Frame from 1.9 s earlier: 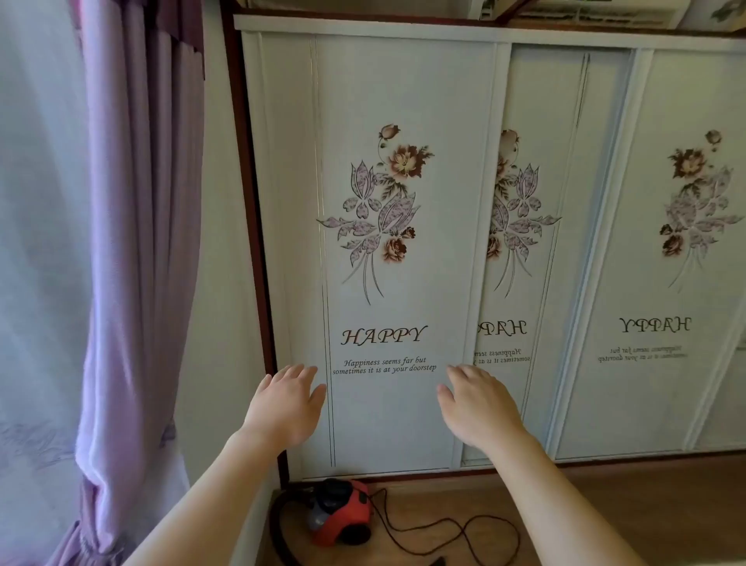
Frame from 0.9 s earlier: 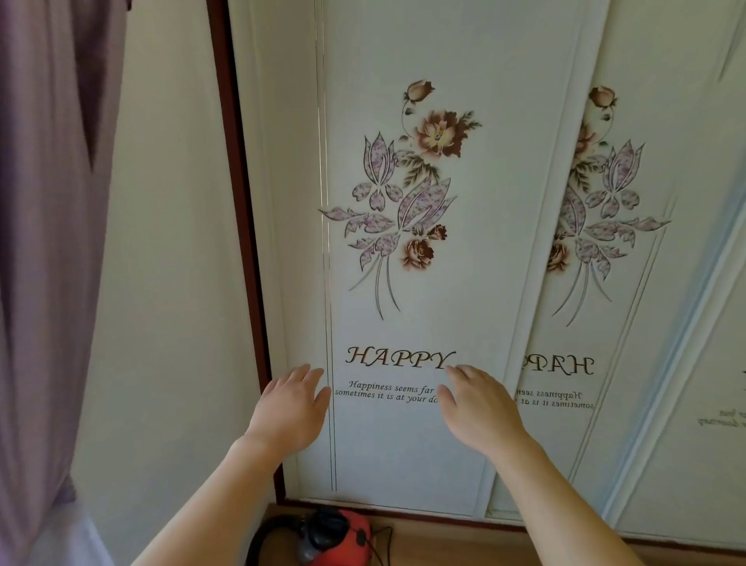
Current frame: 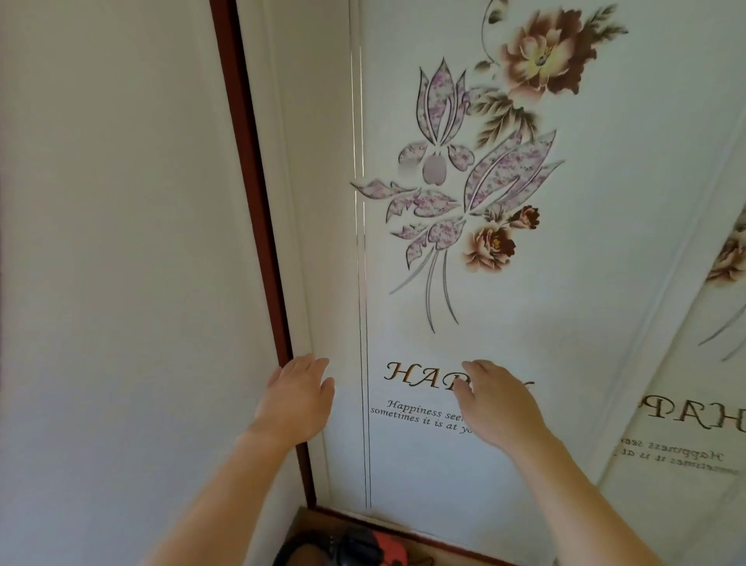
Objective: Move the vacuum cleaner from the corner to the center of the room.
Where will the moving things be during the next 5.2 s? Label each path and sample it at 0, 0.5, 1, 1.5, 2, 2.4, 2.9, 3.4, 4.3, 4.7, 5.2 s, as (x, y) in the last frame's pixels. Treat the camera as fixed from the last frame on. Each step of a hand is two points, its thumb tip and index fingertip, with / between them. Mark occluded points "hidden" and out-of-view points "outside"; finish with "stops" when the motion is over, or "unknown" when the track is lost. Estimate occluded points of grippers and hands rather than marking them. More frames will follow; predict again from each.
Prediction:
red and black vacuum cleaner with hose: (368, 551) (368, 551) (368, 551) (368, 551) (368, 551) (368, 551) (368, 551) (368, 551) outside outside (371, 561)
left hand: (326, 377)/(323, 361) (360, 377)/(345, 369) (310, 411)/(289, 402) (250, 452)/(227, 447) (294, 470)/(267, 475) (312, 505)/(291, 511) outside outside outside outside outside
right hand: (461, 375)/(465, 367) (467, 339)/(462, 335) (408, 361)/(402, 354) (344, 383)/(338, 378) (352, 399)/(338, 395) (355, 428)/(344, 426) (359, 495)/(357, 495) (361, 538)/(355, 531) (356, 546)/(356, 546) (355, 545)/(355, 546) (359, 537)/(360, 541)

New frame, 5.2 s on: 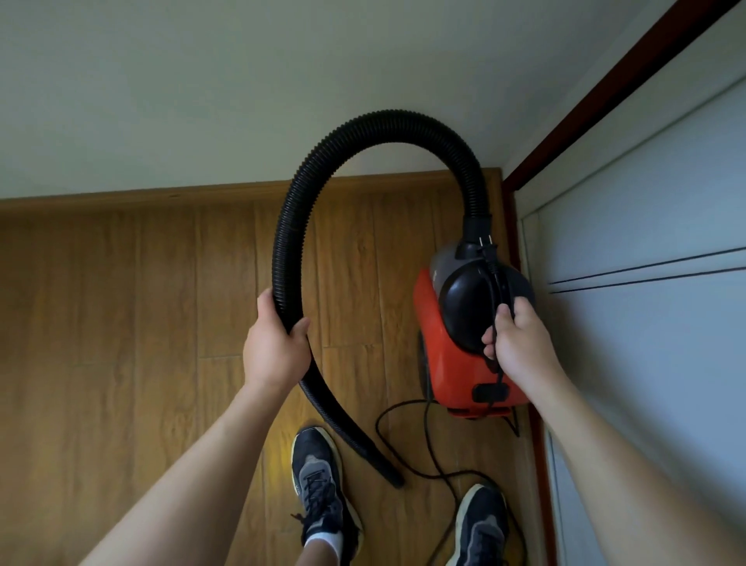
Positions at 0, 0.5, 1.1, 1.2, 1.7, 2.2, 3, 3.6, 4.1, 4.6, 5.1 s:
red and black vacuum cleaner with hose: (472, 329) (500, 345) hidden hidden hidden hidden hidden hidden hidden hidden hidden
black power plug with cord: (487, 252) (551, 199) hidden hidden hidden hidden hidden hidden hidden hidden hidden
left hand: (302, 317)/(276, 288) (202, 322)/(151, 263) unknown
right hand: (500, 303)/(494, 305) (567, 298)/(549, 326) unknown

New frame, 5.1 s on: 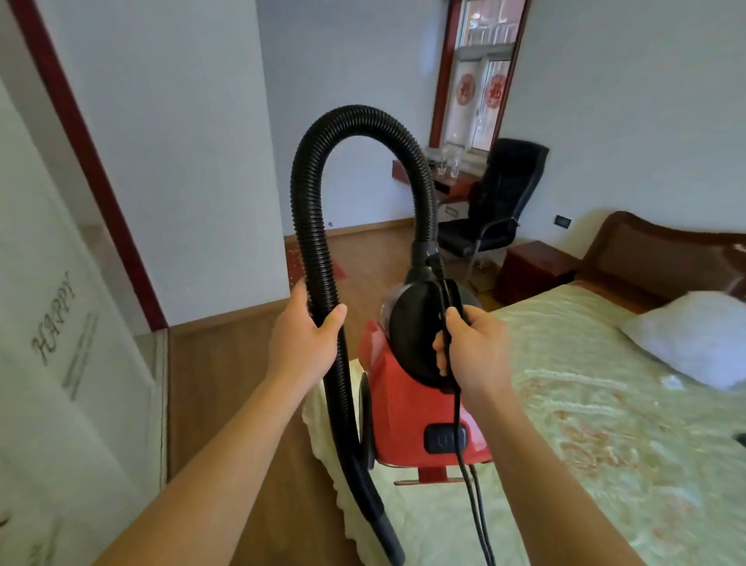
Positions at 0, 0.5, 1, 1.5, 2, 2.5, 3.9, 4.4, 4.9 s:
red and black vacuum cleaner with hose: (422, 371) (357, 269) (280, 236) (235, 208) (247, 187) (272, 169) (371, 157) (384, 155) (391, 152)
black power plug with cord: (435, 265) (355, 197) (279, 179) (236, 161) (249, 149) (277, 135) (379, 134) (390, 136) (396, 134)
left hand: (343, 301)/(325, 278) (292, 235)/(274, 220) (231, 210)/(216, 200) (195, 185)/(185, 176) (215, 170)/(209, 164) (249, 154)/(246, 149) (357, 143)/(355, 140) (372, 143)/(370, 140) (378, 143)/(376, 140)
right hand: (453, 312)/(440, 334) (369, 229)/(365, 243) (292, 203)/(286, 215) (247, 182)/(242, 191) (257, 167)/(254, 175) (283, 150)/(279, 156) (381, 144)/(377, 148) (392, 145)/(388, 148) (398, 142)/(394, 144)

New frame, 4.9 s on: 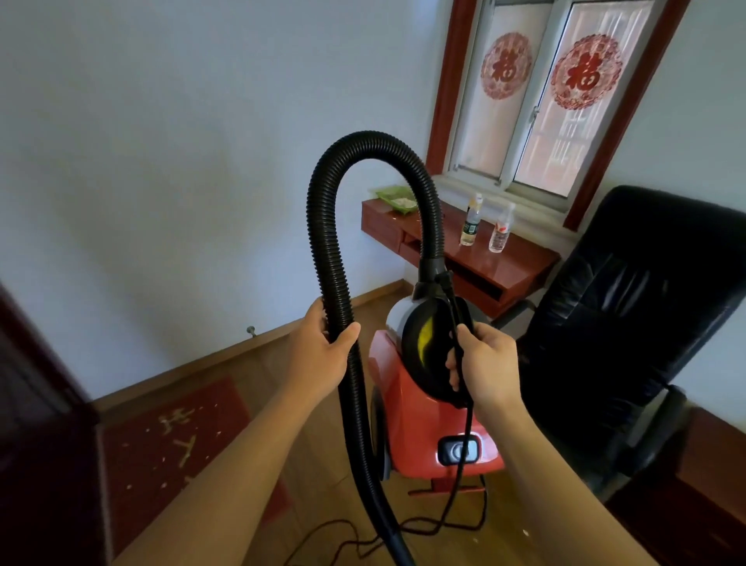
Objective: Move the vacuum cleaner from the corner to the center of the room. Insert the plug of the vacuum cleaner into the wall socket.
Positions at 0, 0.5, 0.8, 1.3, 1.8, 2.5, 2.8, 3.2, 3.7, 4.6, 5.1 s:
red and black vacuum cleaner with hose: (431, 385) (428, 333) (427, 330) (406, 357) (367, 370) (357, 403) (358, 413) (356, 421) stops
black power plug with cord: (444, 282) (442, 244) (432, 249) (395, 294) (353, 320) (341, 360) (342, 372) (341, 380) (343, 386) stops
left hand: (359, 321)/(347, 302) (386, 281)/(379, 274) (384, 286)/(378, 276) (363, 325)/(355, 315) (330, 350)/(321, 343) (322, 389)/(318, 385) (325, 399)/(321, 396) (324, 408)/(318, 407) (324, 415)/(318, 414) (327, 418)/(321, 416) (327, 422)/(319, 420)
right hand: (462, 328)/(447, 341) (456, 274)/(451, 284) (448, 273)/(443, 284) (409, 311)/(407, 319) (365, 333)/(363, 339) (351, 371)/(348, 376) (351, 383)/(349, 388) (351, 392)/(349, 396) (352, 399)/(349, 401) (348, 389)/(349, 389) (345, 388)/(347, 389)

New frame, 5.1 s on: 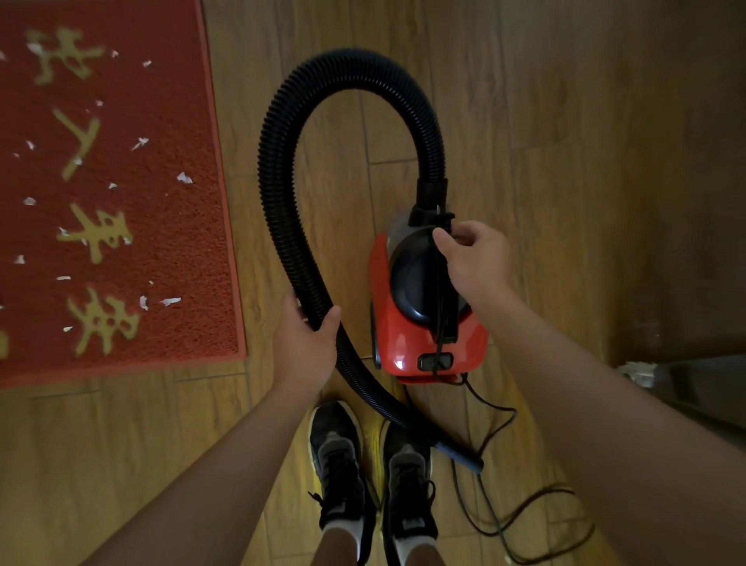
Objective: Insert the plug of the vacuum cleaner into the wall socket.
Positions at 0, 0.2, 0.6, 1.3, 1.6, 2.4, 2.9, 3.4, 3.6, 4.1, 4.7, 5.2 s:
black power plug with cord: (443, 223) (449, 225) (473, 256) (577, 300) (650, 352) outside hidden hidden hidden hidden hidden hidden
left hand: (335, 304)/(319, 286) (336, 314)/(314, 292) (346, 354)/(292, 306) (525, 426)/(552, 429) (542, 479)/(603, 524) outside outside unknown
right hand: (438, 224)/(442, 227) (445, 230)/(448, 231) (466, 267)/(471, 260) (575, 321)/(571, 327) (645, 376)/(647, 397) outside unknown

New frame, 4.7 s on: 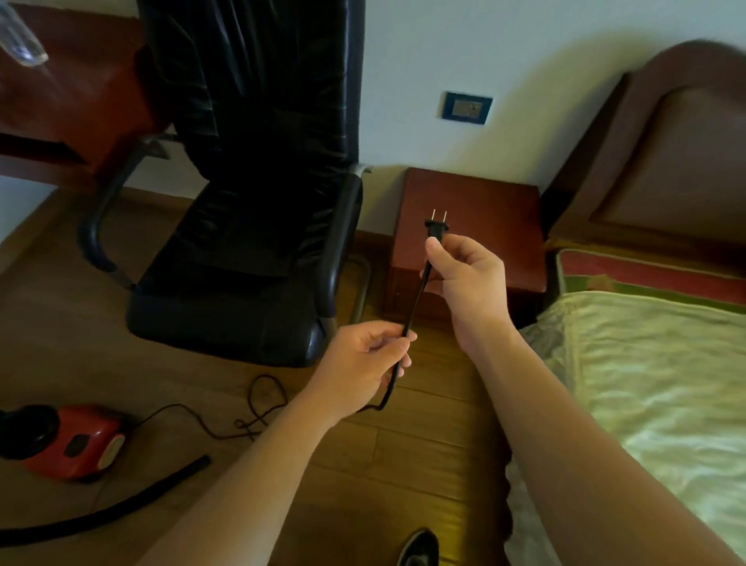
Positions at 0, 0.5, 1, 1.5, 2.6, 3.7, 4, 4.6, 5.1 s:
black power plug with cord: (436, 229) (490, 175) (486, 125) (479, 116) (472, 115) stops
left hand: (406, 340)/(418, 336) (465, 261)/(478, 260) (467, 189)/(477, 188) (468, 167)/(474, 168) (462, 160)/(468, 159) (463, 151)/(470, 146) (467, 145)/(473, 142) (463, 150)/(469, 144) (463, 153)/(459, 147)
right hand: (428, 242)/(425, 239) (486, 185)/(482, 181) (483, 135)/(480, 139) (476, 126)/(474, 125) (471, 122)/(468, 120) (472, 118)/(468, 120) (472, 119)/(468, 118) (472, 111)/(467, 119) (473, 111)/(467, 124)

